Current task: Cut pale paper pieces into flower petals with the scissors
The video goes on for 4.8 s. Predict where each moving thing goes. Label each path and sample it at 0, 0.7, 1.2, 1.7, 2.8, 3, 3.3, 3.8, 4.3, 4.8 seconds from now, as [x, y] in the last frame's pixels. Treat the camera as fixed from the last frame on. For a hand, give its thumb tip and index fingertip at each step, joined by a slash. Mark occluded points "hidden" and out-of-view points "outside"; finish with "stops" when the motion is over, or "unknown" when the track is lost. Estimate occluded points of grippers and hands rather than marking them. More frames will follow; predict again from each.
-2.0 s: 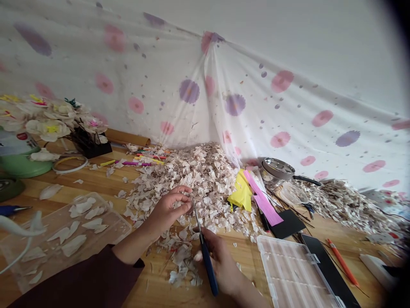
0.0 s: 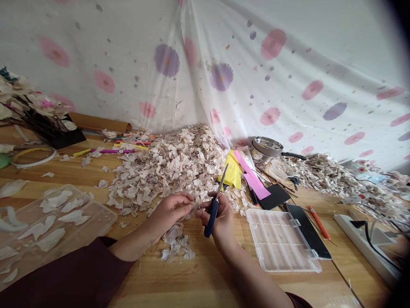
blue-handled scissors: [215, 201] [204, 210] [193, 223] [193, 223] [211, 205] [211, 205] [212, 205] [215, 204] [217, 204] [209, 203]
small pale paper petal piece: [197, 205] [191, 198] [176, 181] [179, 184] [197, 208] [197, 208] [198, 207] [199, 212] stops
left hand: [195, 205]/[195, 211] [190, 199]/[189, 203] [175, 183]/[174, 188] [178, 187]/[177, 192] [196, 209]/[197, 209] [196, 210]/[196, 209] [198, 208]/[197, 208] [199, 213]/[199, 213] [200, 215]/[197, 216] [198, 213]/[194, 217]
right hand: [194, 213]/[209, 197] [189, 221]/[200, 213] [179, 234]/[187, 219] [180, 232]/[180, 217] [196, 208]/[203, 203] [196, 208]/[205, 202] [196, 209]/[205, 203] [202, 206]/[209, 202] [200, 208]/[210, 201] [198, 216]/[202, 201]

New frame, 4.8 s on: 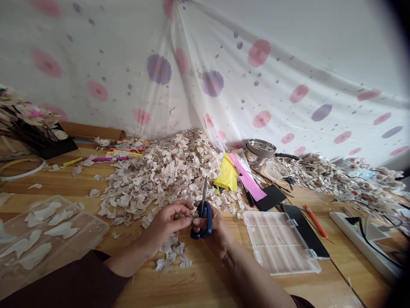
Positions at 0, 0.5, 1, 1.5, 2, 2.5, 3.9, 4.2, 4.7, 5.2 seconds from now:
blue-handled scissors: [204, 207] [207, 205] [212, 203] [212, 203] [213, 202] [188, 224] [185, 227] [203, 212] [210, 206] [207, 209]
small pale paper petal piece: [193, 216] [192, 216] [193, 215] [194, 215] [193, 213] [173, 187] [175, 191] [189, 210] [190, 217] [184, 206]
left hand: [193, 218]/[189, 223] [190, 217]/[186, 220] [191, 218]/[189, 218] [193, 215]/[192, 220] [190, 215]/[190, 218] [168, 188]/[168, 190] [172, 191]/[173, 191] [185, 213]/[184, 217] [187, 222]/[185, 223] unknown
right hand: [193, 221]/[197, 206] [193, 220]/[203, 205] [192, 219]/[207, 198] [192, 219]/[207, 199] [194, 214]/[207, 200] [175, 247]/[178, 222] [175, 239]/[172, 227] [191, 216]/[195, 208] [188, 217]/[203, 203] [190, 217]/[199, 208]

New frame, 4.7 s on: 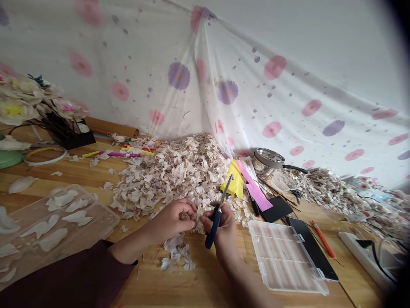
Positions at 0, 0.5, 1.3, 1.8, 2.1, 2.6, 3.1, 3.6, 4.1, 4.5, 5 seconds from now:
blue-handled scissors: [218, 210] [216, 213] [204, 222] [195, 228] [195, 229] [196, 231] [211, 217] [214, 213] [214, 213] [214, 213] [199, 228]
small pale paper petal piece: [199, 219] [194, 207] [187, 189] [185, 190] [184, 190] [183, 190] [196, 205] [198, 220] [198, 219] [200, 215] [185, 187]

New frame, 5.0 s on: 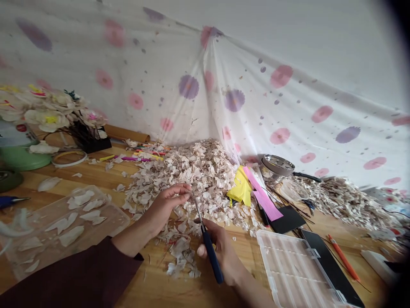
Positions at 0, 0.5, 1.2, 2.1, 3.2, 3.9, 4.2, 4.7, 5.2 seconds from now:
blue-handled scissors: [205, 233] [203, 234] [201, 233] [204, 237] [200, 238] [217, 223] [224, 222] [228, 219] [220, 220]
small pale paper petal piece: [192, 191] [190, 192] [189, 191] [187, 197] [182, 200] [203, 218] [206, 221] [206, 220] [205, 217]
left hand: [190, 194]/[190, 195] [191, 196]/[190, 199] [189, 195]/[187, 199] [188, 201]/[186, 206] [181, 207]/[177, 210] [202, 219]/[202, 222] [203, 222]/[204, 224] [203, 219]/[201, 223] [203, 217]/[199, 226]
right hand: [193, 251]/[190, 229] [200, 245]/[192, 224] [196, 242]/[187, 242] [196, 252]/[189, 237] [188, 253]/[191, 252] [199, 229]/[211, 217] [206, 225]/[218, 214] [210, 221]/[221, 212] [205, 225]/[213, 214]

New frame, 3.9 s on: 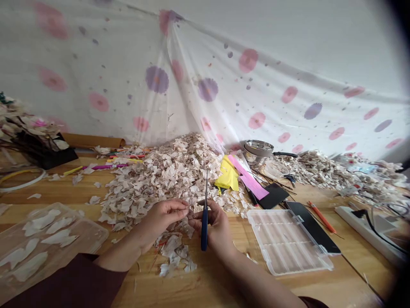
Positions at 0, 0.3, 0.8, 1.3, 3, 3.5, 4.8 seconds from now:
blue-handled scissors: [205, 211] [212, 209] [215, 205] [208, 208] [189, 234] [189, 235] [212, 212]
small pale paper petal piece: [191, 210] [194, 212] [194, 211] [193, 209] [179, 196] [181, 197] [193, 215]
left hand: [190, 211]/[191, 215] [191, 214]/[193, 216] [191, 211]/[190, 216] [191, 209]/[188, 219] [178, 198]/[177, 197] [180, 200]/[179, 199] [193, 216]/[191, 221]
right hand: [187, 222]/[199, 208] [193, 216]/[205, 203] [197, 210]/[208, 201] [192, 216]/[201, 204] [179, 250]/[180, 233] [183, 249]/[176, 226] [194, 217]/[203, 206]

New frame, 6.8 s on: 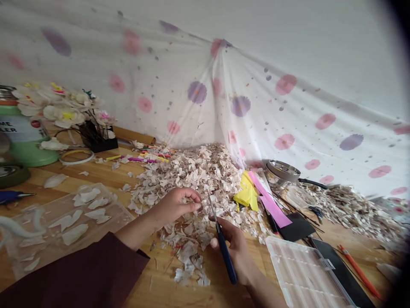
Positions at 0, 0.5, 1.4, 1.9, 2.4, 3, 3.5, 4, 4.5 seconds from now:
blue-handled scissors: [220, 234] [218, 238] [216, 240] [216, 240] [222, 230] [231, 222] stops
small pale paper petal piece: [204, 202] [199, 197] [197, 200] [196, 198] [200, 201] [213, 231] stops
left hand: [202, 205]/[199, 207] [199, 199]/[196, 200] [198, 201]/[195, 204] [197, 201]/[194, 204] [201, 203]/[197, 207] [213, 233]/[210, 235] [212, 234]/[209, 235] [212, 236]/[209, 235] [213, 238]/[210, 236]
right hand: [210, 239]/[207, 222] [216, 248]/[206, 233] [209, 250]/[200, 231] [210, 248]/[197, 236] [207, 238]/[212, 233] [212, 232]/[223, 219] [213, 232]/[224, 219] [214, 231]/[223, 217] [215, 229]/[225, 217]

